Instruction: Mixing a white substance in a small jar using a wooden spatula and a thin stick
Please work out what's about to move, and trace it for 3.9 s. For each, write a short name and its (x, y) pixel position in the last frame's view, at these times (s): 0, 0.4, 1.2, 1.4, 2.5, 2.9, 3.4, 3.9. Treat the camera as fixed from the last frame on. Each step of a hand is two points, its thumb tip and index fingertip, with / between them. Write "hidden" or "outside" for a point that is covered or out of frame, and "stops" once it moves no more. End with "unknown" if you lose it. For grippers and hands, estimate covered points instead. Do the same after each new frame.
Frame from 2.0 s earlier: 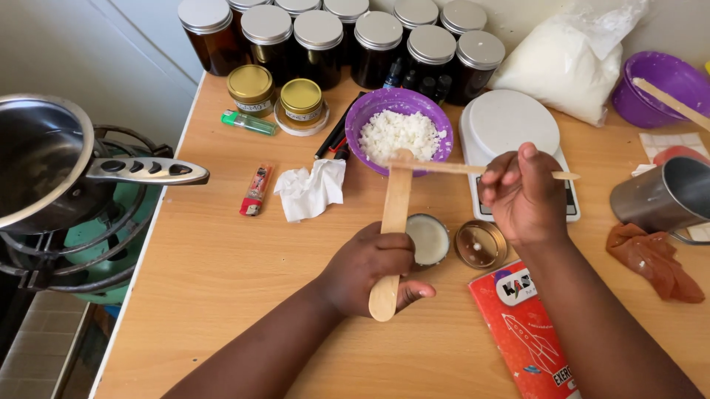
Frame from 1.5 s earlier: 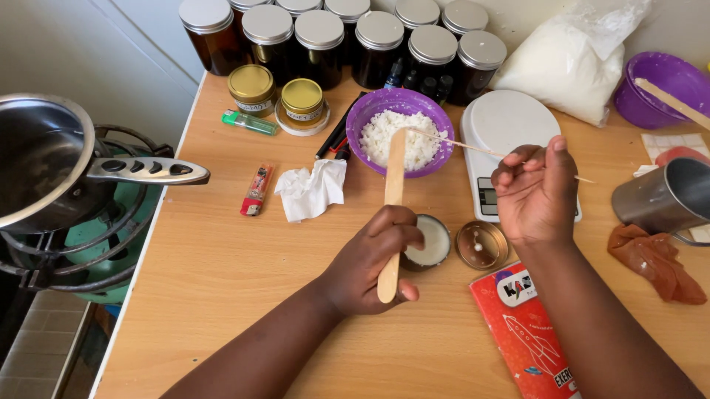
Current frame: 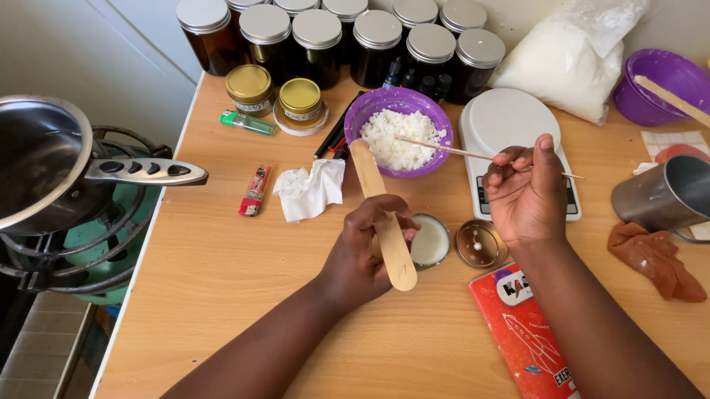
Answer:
wide wooden spatula stick: (383, 215) (381, 215) (393, 230) (394, 233) (401, 229) (388, 221) (394, 223) (387, 220)
flat wooden craft stick: (490, 157) (475, 182) (474, 178) (483, 159) (475, 152) (490, 149) (466, 155) (483, 172)
left hand: (412, 232)/(389, 221) (432, 264)/(418, 257) (430, 297)/(403, 282) (431, 306)/(403, 286) (425, 288)/(405, 284) (412, 276)/(392, 276) (418, 286)/(397, 280) (414, 282)/(392, 276)
right hand: (548, 140)/(519, 167) (541, 156)/(514, 192) (528, 153)/(509, 189) (535, 145)/(505, 171) (514, 147)/(518, 148) (532, 145)/(535, 143) (508, 165)/(496, 161) (537, 179)/(514, 171)

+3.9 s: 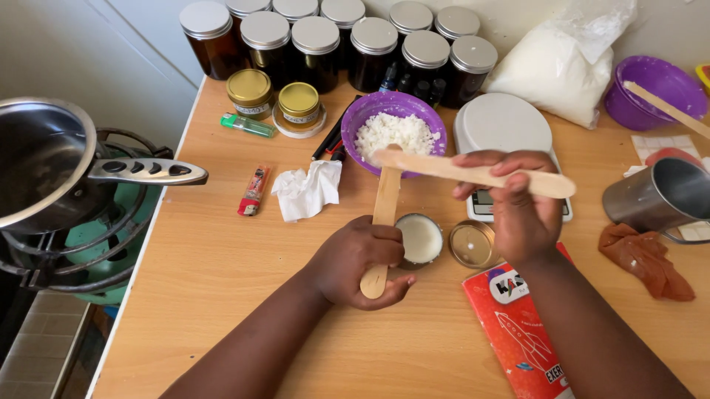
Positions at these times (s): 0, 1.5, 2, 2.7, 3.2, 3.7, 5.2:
wide wooden spatula stick: (383, 221) (350, 192) (347, 195) (383, 217) (411, 218) (520, 178) (519, 167)
flat wooden craft stick: (474, 173) (429, 191) (438, 185) (436, 157) stops
left hand: (409, 281)/(388, 275) (370, 205)/(353, 197) (359, 213)/(324, 219) (408, 238)/(367, 248) (423, 236)/(390, 221) (425, 279)/(397, 206) (419, 279)/(396, 211)
right hand: (526, 180)/(505, 173) (440, 221)/(433, 218) (451, 205)/(440, 206) (520, 154)/(563, 142) (416, 257)/(417, 250) (579, 142)/(558, 138) (552, 134)/(554, 122)

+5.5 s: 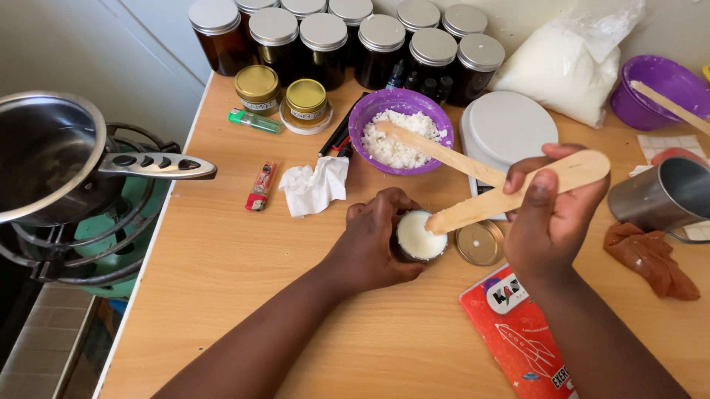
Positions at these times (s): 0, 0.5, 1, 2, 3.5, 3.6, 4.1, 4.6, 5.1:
wide wooden spatula stick: (518, 193) (490, 195) (533, 212) (526, 218) (535, 196) (535, 199) (492, 191) (527, 209) (490, 195)
right hand: (545, 175)/(552, 157) (529, 167)/(527, 153) (559, 200)/(573, 187) (549, 212)/(561, 200) (580, 185)/(574, 175) (580, 188)/(577, 181) (532, 165)/(516, 163) (542, 200)/(554, 185) (523, 170)/(522, 158)

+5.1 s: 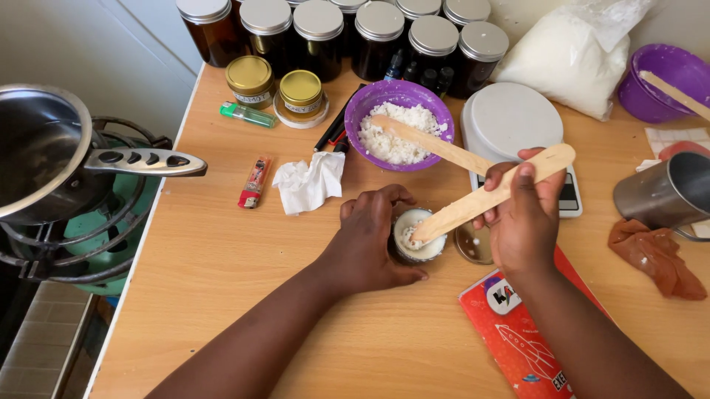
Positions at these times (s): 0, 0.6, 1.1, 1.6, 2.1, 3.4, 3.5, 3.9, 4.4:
wide wooden spatula stick: (493, 194) (539, 198) (502, 187) (525, 213) (503, 193) (513, 196) stops
right hand: (528, 167)/(527, 155) (565, 191)/(573, 180) (547, 164)/(533, 152) (536, 202)/(547, 197) (539, 167)/(527, 163) (511, 206)/(502, 175) stops

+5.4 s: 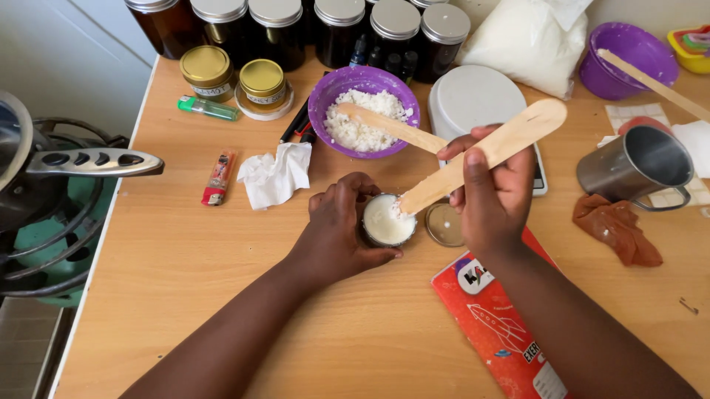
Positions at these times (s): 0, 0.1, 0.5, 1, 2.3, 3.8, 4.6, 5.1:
wide wooden spatula stick: (483, 157) (492, 148) (498, 184) (478, 172) (489, 177) (477, 202) (481, 178) (468, 170)
right hand: (479, 154)/(480, 135) (486, 148)/(486, 128) (483, 183)/(488, 168) (472, 170)/(471, 161) (481, 176)/(482, 167) (461, 195)/(462, 185) (466, 173)/(467, 167) (459, 162)/(459, 158)

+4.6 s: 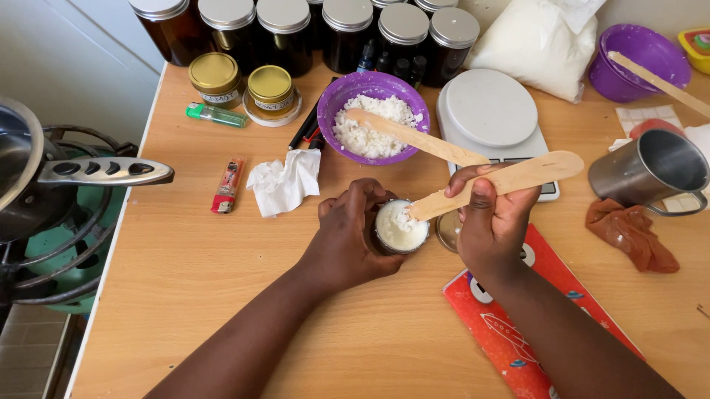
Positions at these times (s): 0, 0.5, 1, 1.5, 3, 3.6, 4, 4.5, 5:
wide wooden spatula stick: (496, 185) (482, 176) (483, 181) (520, 220) (478, 183) (517, 206) (507, 229) (507, 199) (488, 179)
right hand: (481, 180)/(482, 174) (473, 168)/(472, 163) (492, 174)/(485, 167) (492, 212)/(505, 191) (480, 177)/(480, 167) (491, 203)/(501, 186) (477, 217)/(487, 205) (482, 195)/(488, 182) (476, 178)/(476, 166)

